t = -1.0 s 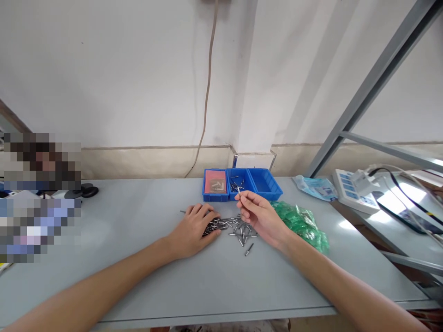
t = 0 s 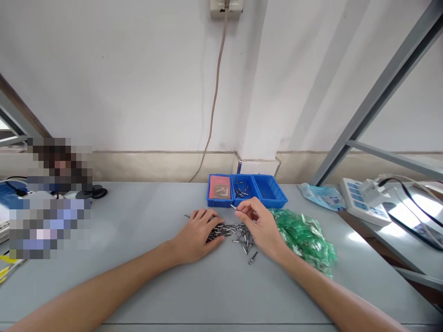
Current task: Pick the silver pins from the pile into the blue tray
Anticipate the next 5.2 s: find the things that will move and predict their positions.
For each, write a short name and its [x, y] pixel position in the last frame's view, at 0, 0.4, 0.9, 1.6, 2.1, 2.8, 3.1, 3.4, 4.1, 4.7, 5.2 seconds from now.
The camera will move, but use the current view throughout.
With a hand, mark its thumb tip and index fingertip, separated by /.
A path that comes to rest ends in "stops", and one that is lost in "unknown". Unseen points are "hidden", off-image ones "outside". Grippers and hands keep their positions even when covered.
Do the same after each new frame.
silver metal pin: [235, 207] [240, 202] [241, 199] [243, 200] [242, 200] [244, 198] [246, 197] [246, 200] [249, 198] [244, 196] [245, 202]
right hand: [238, 210]/[238, 212] [243, 203]/[239, 209] [244, 202]/[244, 204] [246, 201]/[243, 206] [244, 204]/[242, 206] [246, 201]/[244, 204] [247, 200]/[245, 201] [246, 203]/[247, 204] [247, 200]/[249, 202] [246, 200]/[243, 204] [243, 203]/[246, 205]

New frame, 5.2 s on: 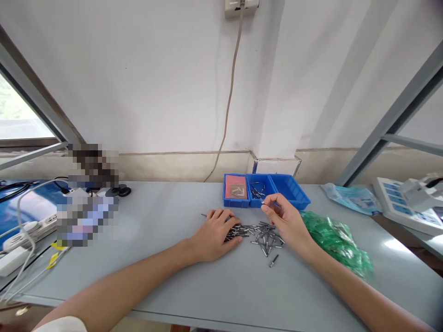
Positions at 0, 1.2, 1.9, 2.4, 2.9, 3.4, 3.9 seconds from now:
right hand: [262, 204]/[265, 206] [266, 200]/[263, 205] [268, 200]/[267, 201] [266, 203]/[267, 204] [266, 204]/[268, 205] [269, 199]/[266, 202] [269, 199]/[267, 202]

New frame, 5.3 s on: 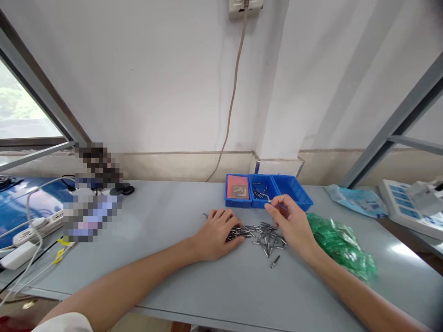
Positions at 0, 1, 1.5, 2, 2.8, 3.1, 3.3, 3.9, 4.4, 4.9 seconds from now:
silver metal pin: [269, 200] [266, 198] [264, 198] [269, 200] [252, 225] [251, 223] hidden hidden hidden hidden
right hand: [267, 204]/[273, 209] [267, 202]/[263, 206] [267, 203]/[265, 204] [267, 200]/[271, 210] [255, 225]/[257, 228] [256, 221]/[257, 227] [256, 218]/[253, 224] [263, 208]/[264, 220] [259, 213]/[259, 218] [264, 204]/[266, 208]

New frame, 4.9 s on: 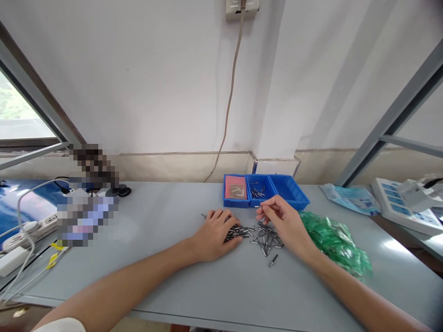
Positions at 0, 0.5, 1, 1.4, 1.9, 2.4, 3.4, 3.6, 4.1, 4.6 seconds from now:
silver metal pin: [260, 207] [265, 197] [272, 195] [263, 201] stops
right hand: [262, 204]/[263, 208] [270, 197]/[264, 202] [273, 196]/[271, 199] [265, 203]/[266, 204] [265, 202]/[264, 206] [267, 201]/[261, 207] [265, 202]/[263, 205] stops

